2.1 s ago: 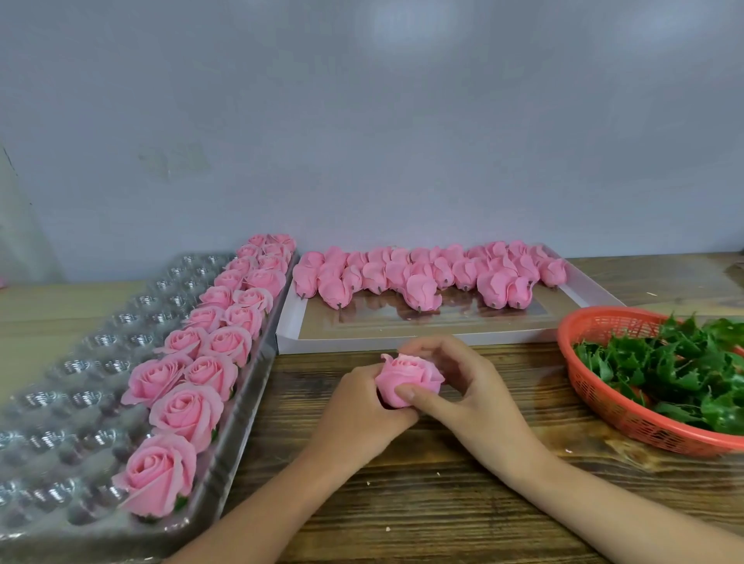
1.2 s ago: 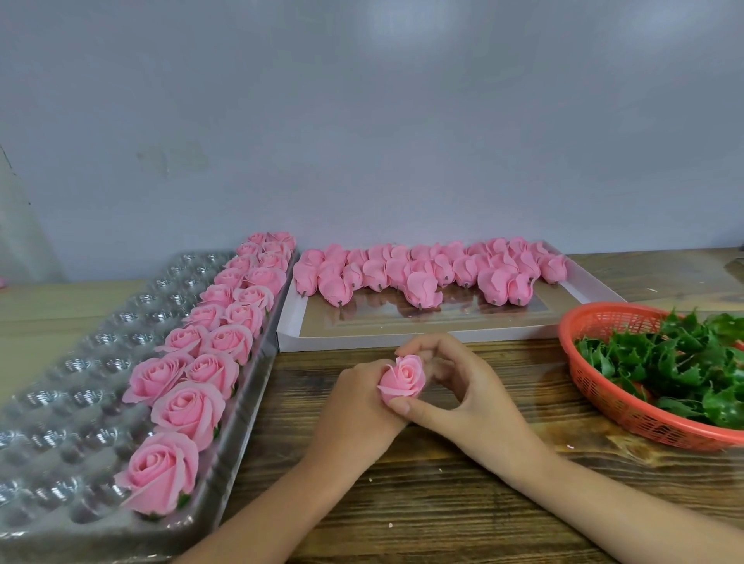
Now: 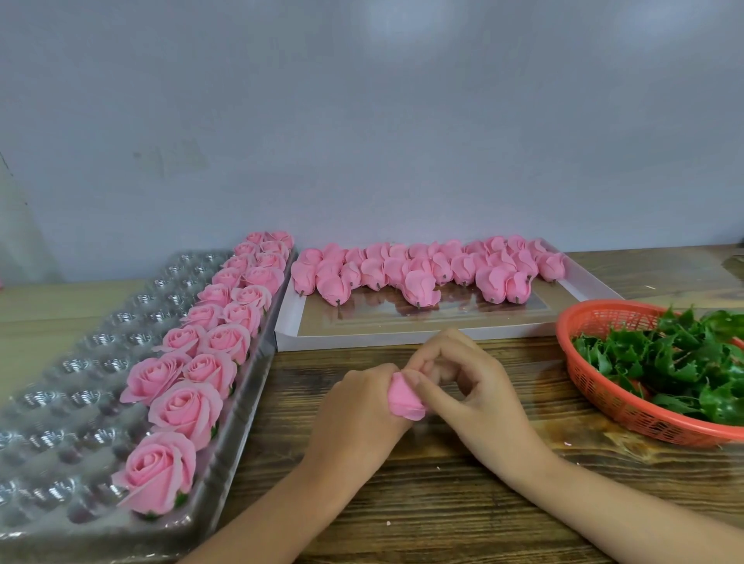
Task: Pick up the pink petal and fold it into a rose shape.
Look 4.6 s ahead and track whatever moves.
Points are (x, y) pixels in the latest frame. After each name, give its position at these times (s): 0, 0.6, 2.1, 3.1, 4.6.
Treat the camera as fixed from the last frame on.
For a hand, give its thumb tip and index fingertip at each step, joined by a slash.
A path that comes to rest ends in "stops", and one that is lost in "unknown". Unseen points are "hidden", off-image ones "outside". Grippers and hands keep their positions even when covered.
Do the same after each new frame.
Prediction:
pink artificial rose: (406, 395) (400, 380) (407, 391) (402, 386) (397, 389)
left hand: (429, 393)/(416, 393) (417, 387)/(416, 400) (432, 395)/(402, 401) (415, 388)/(409, 388) (417, 389)/(418, 393)
right hand: (403, 374)/(406, 380) (381, 409)/(395, 365) (419, 352)/(422, 363) (384, 404)/(394, 378) (387, 402)/(389, 386)

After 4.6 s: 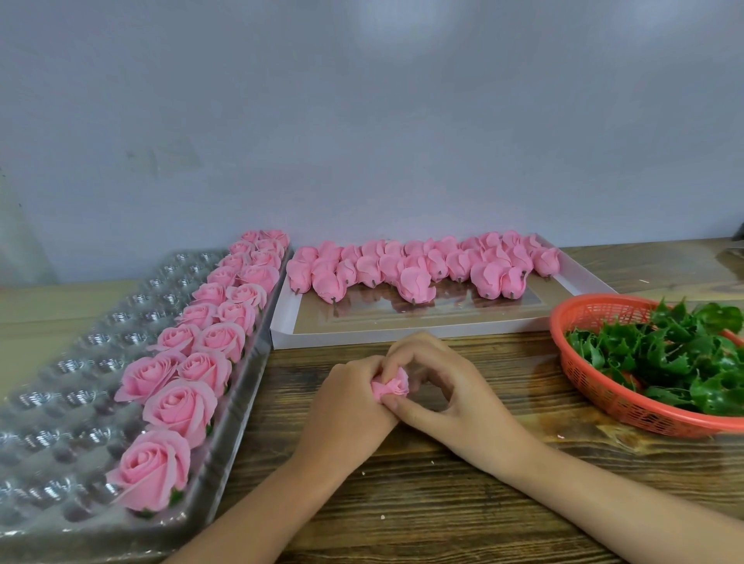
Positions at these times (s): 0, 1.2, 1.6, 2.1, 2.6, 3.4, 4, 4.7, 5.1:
left hand: (411, 385)/(412, 388) (413, 388)/(402, 389) (412, 386)/(407, 393) (421, 391)/(416, 398) (420, 385)/(415, 401) (416, 387)/(411, 402) (416, 378)/(408, 408) (419, 382)/(411, 393) (416, 379)/(409, 401)

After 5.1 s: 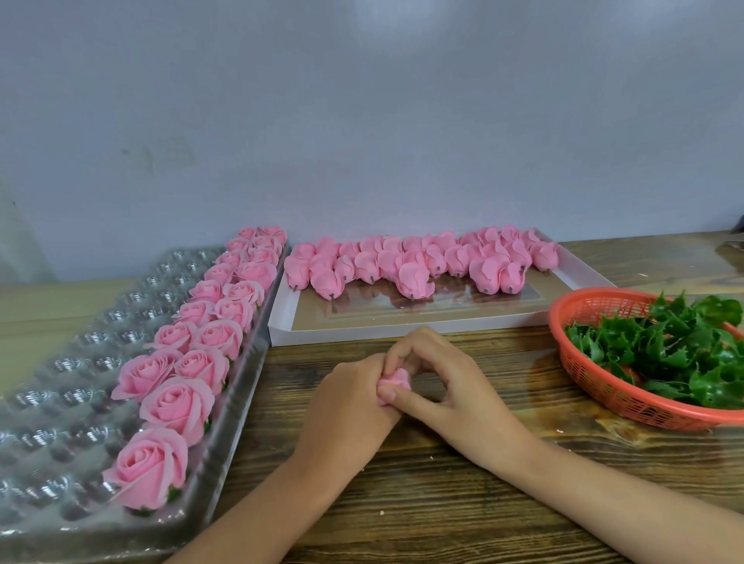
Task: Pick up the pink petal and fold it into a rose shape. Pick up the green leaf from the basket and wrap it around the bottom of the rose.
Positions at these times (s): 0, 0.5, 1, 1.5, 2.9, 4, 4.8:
pink artificial rose: (394, 385) (394, 383) (395, 384) (396, 389) (350, 359) stops
green plastic leaf calyx: hidden hidden hidden hidden hidden (629, 303) (567, 239)
left hand: (414, 375)/(407, 396) (415, 377)/(413, 394) (417, 377)/(414, 393) (417, 391)/(414, 404) (379, 334)/(374, 377) stops
right hand: (378, 388)/(387, 380) (380, 388)/(388, 378) (380, 386)/(386, 379) (384, 396)/(384, 398) (600, 333)/(610, 326) (607, 316)/(622, 312) (549, 244)/(575, 259)

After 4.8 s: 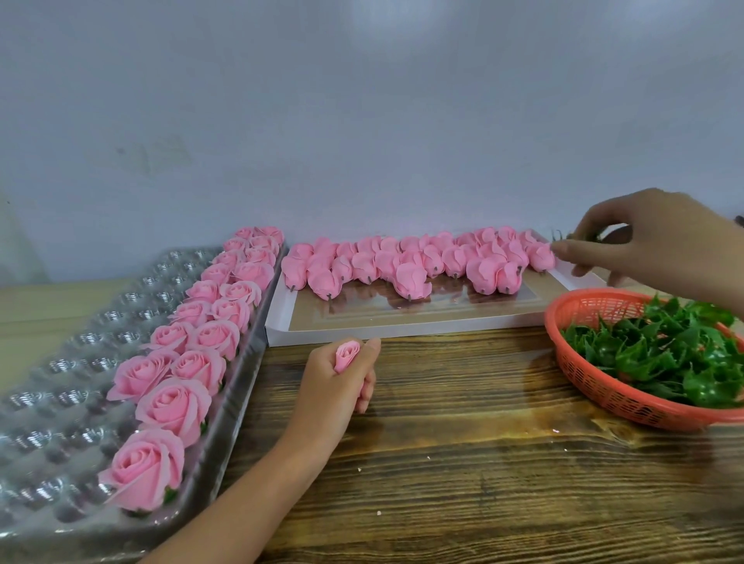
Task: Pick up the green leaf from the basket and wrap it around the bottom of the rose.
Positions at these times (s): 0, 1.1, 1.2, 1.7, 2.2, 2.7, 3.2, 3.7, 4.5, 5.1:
pink artificial rose: (348, 358) (372, 376) (372, 375) (355, 365) (358, 365) (364, 370) (365, 370) (376, 374) (359, 369) (366, 369)
green plastic leaf calyx: (563, 240) (394, 404) (393, 403) (382, 396) (379, 397) (385, 390) (388, 400) (386, 398) (383, 396) (390, 395)
left hand: (379, 338)/(375, 375) (406, 346)/(416, 374) (406, 345)/(411, 367) (373, 336)/(382, 366) (380, 335)/(390, 370) (392, 337)/(408, 345) (389, 347)/(412, 366) (396, 350)/(419, 343) (379, 335)/(412, 330) (386, 342)/(414, 340)
right hand: (545, 245)/(571, 259) (363, 424)/(373, 401) (363, 424)/(368, 399) (370, 417)/(368, 389) (376, 421)/(365, 390) (381, 396)/(364, 380) (384, 386)/(363, 385) stops

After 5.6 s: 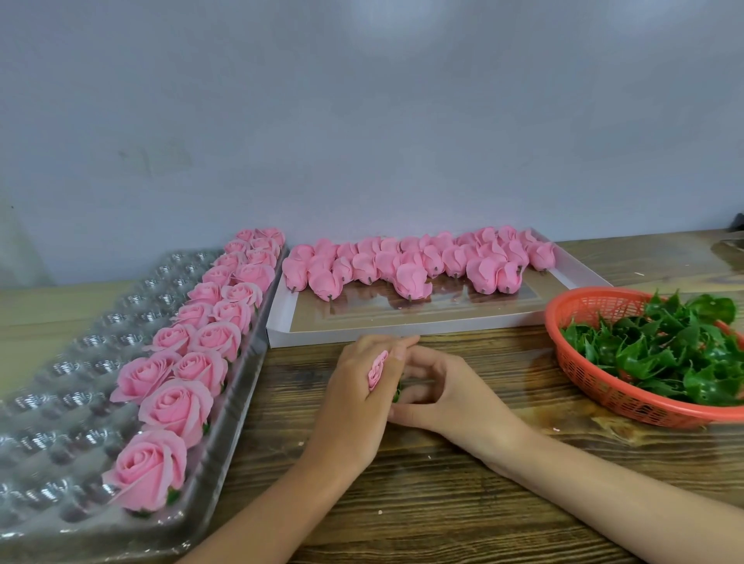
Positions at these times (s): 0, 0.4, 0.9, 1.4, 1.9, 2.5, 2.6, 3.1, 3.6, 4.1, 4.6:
pink artificial rose: (378, 371) (371, 370) (378, 369) (363, 362) (370, 365) (389, 393) (390, 391) (395, 390) (394, 382) (387, 378) (376, 369)
left hand: (404, 346)/(424, 333) (400, 349)/(412, 345) (422, 379)/(411, 345) (398, 358)/(390, 367) (401, 367)/(397, 377) (433, 396)/(424, 407) (434, 397)/(424, 405) (428, 392)/(419, 403) (427, 388)/(418, 399) (416, 396)/(420, 411) (425, 371)/(406, 389)
right hand: (379, 411)/(372, 374) (372, 410)/(372, 375) (383, 404)/(369, 366) (411, 380)/(383, 359) (411, 385)/(370, 381) (389, 373)/(382, 379) (390, 372)/(385, 379) (378, 384)/(374, 392) (379, 389)/(384, 366) (383, 379)/(381, 386) (401, 354)/(401, 364)

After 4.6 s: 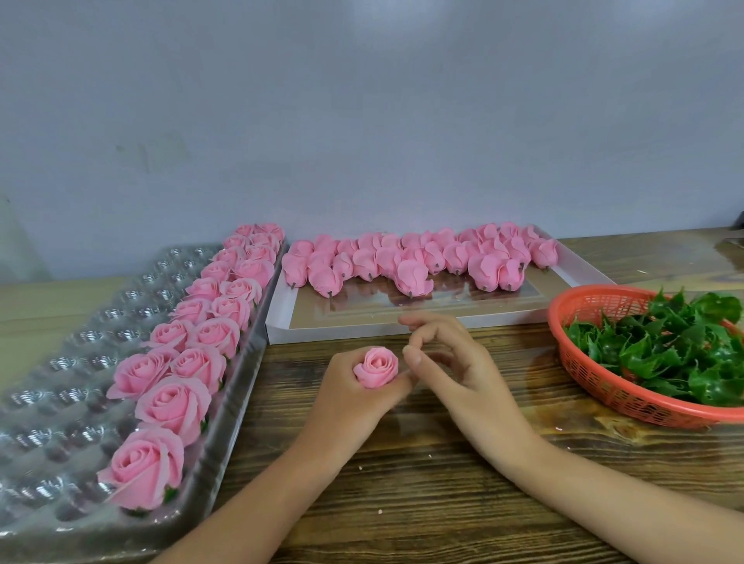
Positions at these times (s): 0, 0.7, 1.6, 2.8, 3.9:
pink artificial rose: (377, 367) (381, 376) (392, 384) (397, 384) (380, 375)
left hand: (426, 369)/(406, 388) (424, 387)/(411, 395) (439, 392)/(438, 389) (433, 391)/(431, 398) (433, 385)/(436, 377)
right hand: (402, 352)/(402, 362) (393, 363)/(400, 389) (381, 388)/(377, 375) (372, 401)/(373, 392) (401, 351)/(377, 350)

